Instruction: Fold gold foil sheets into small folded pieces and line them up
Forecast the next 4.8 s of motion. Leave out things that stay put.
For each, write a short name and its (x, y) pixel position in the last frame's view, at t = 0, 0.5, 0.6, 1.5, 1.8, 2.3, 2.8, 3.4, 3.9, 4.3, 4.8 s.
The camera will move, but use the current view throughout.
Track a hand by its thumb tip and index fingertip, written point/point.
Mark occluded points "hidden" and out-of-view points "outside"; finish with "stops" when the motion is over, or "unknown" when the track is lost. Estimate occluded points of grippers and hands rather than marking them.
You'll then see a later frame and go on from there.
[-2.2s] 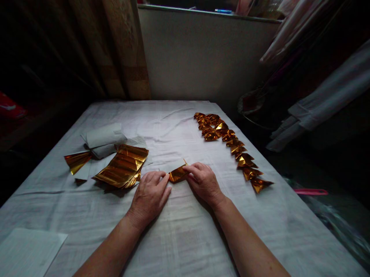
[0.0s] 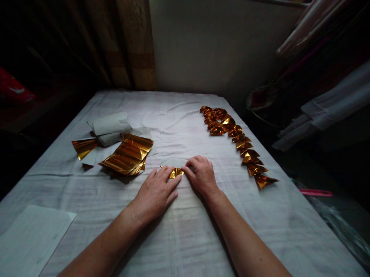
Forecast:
left hand: (176, 192)/(181, 178) (176, 192)/(182, 177) (176, 192)/(182, 177) (168, 177)/(173, 170) (168, 176)/(172, 171) (171, 175)/(172, 171) (170, 179)/(169, 176) (168, 173)/(168, 173) (167, 171)/(167, 166) (167, 171)/(167, 164) (167, 173)/(167, 173)
right hand: (183, 166)/(186, 168) (179, 168)/(186, 168) (179, 168)/(186, 167) (177, 183)/(177, 173) (176, 180)/(179, 175) (181, 176)/(178, 173) (183, 176)/(179, 172) (185, 170)/(183, 173) stops

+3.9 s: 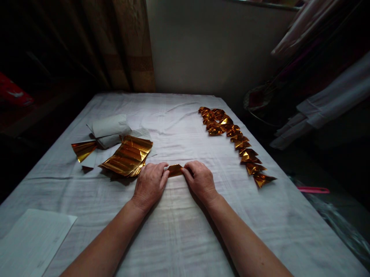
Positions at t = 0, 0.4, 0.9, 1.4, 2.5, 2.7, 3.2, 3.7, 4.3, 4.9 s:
left hand: (167, 172)/(167, 167) (167, 171)/(167, 165) (167, 173)/(167, 173) (175, 175)/(167, 175) (163, 175)/(168, 174) (169, 174)/(167, 174) (166, 175)/(168, 175) (160, 176)/(166, 174) (168, 174)/(172, 175) (173, 174)/(169, 170)
right hand: (183, 168)/(184, 171) (183, 168)/(184, 171) (183, 169)/(184, 172) (178, 170)/(183, 171) (189, 171)/(184, 172) (181, 171)/(184, 172) (185, 171)/(185, 173) (190, 169)/(186, 170) (195, 171)/(186, 161) (191, 172)/(184, 167)

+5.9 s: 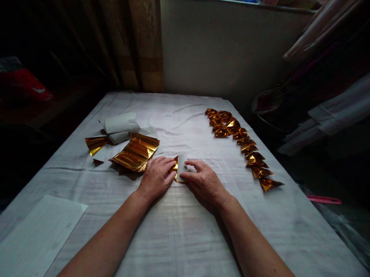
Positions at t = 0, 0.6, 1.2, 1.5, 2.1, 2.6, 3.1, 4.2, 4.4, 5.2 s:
left hand: (174, 172)/(177, 165) (177, 177)/(178, 167) (178, 177)/(178, 166) (178, 177)/(178, 166) (175, 178)/(178, 165) (166, 181)/(181, 171) (168, 179)/(184, 176) (182, 185)/(181, 188) (181, 189)/(180, 193) (180, 189)/(182, 188)
right hand: (185, 178)/(181, 177) (183, 174)/(182, 175) (182, 173)/(182, 173) (183, 172)/(182, 170) (198, 165)/(190, 157) (192, 169)/(188, 163) (196, 173)/(183, 168) (191, 176)/(188, 176) (190, 175)/(189, 175) (189, 173)/(191, 173)

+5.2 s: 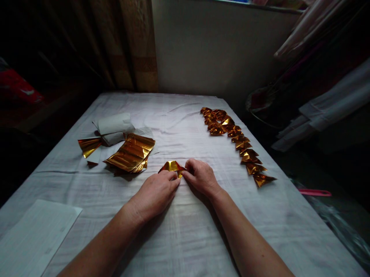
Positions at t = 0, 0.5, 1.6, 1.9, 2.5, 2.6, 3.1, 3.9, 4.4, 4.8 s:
gold foil sheet: (174, 169) (174, 171) (171, 172) (173, 169) (172, 167) (174, 166) (174, 164) (169, 163) (174, 162) (173, 163)
left hand: (176, 188)/(178, 187) (167, 182)/(167, 184) (165, 179)/(164, 176) (168, 176)/(164, 174) (166, 170)/(164, 172) (165, 168)/(163, 170) (164, 166)/(163, 167) (167, 170)/(169, 166) (176, 176)/(180, 166) (167, 179)/(171, 167)
right hand: (184, 172)/(187, 172) (185, 172)/(185, 171) (176, 182)/(177, 175) (178, 178)/(176, 175) (181, 174)/(177, 173) (183, 169)/(179, 169) (183, 164)/(182, 164) (171, 179)/(169, 163) (177, 178)/(179, 162) (177, 179)/(179, 162)

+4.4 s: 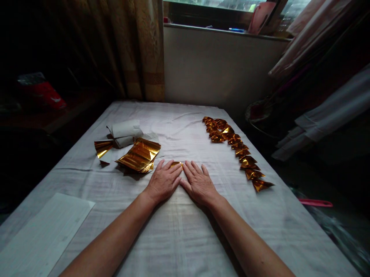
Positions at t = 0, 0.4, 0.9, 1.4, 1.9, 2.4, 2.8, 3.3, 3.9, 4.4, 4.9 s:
left hand: (180, 177)/(183, 168) (171, 180)/(175, 169) (172, 169)/(171, 168) (171, 162)/(170, 163) (170, 158)/(169, 161) (170, 158)/(169, 164) (169, 159)/(168, 165) (170, 161)/(168, 167) (171, 160)/(170, 167) (171, 160)/(171, 167) (172, 159)/(172, 164)
right hand: (180, 180)/(182, 165) (181, 180)/(182, 165) (182, 171)/(182, 169) (182, 163)/(180, 163) (184, 159)/(181, 161) stops

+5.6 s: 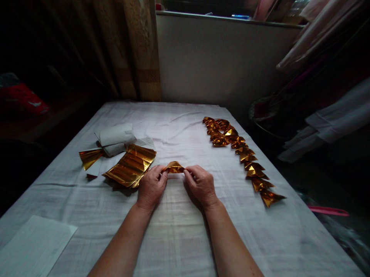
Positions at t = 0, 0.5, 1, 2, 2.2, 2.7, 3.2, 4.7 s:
gold foil sheet: (175, 168) (176, 173) (174, 173) (175, 173) (176, 173) (178, 168) (215, 154) (222, 150)
left hand: (166, 171)/(168, 171) (169, 174)/(170, 179) (165, 172)/(168, 169) (165, 172)/(170, 169) (168, 173)/(172, 170) (171, 173)/(170, 167) (168, 172)/(170, 170) (168, 172)/(170, 171)
right hand: (186, 171)/(183, 173) (186, 171)/(182, 171) (184, 173)/(179, 172) (184, 173)/(179, 173) (185, 172)/(180, 172) (190, 170)/(185, 167) (225, 159)/(223, 155) (222, 155)/(223, 153)

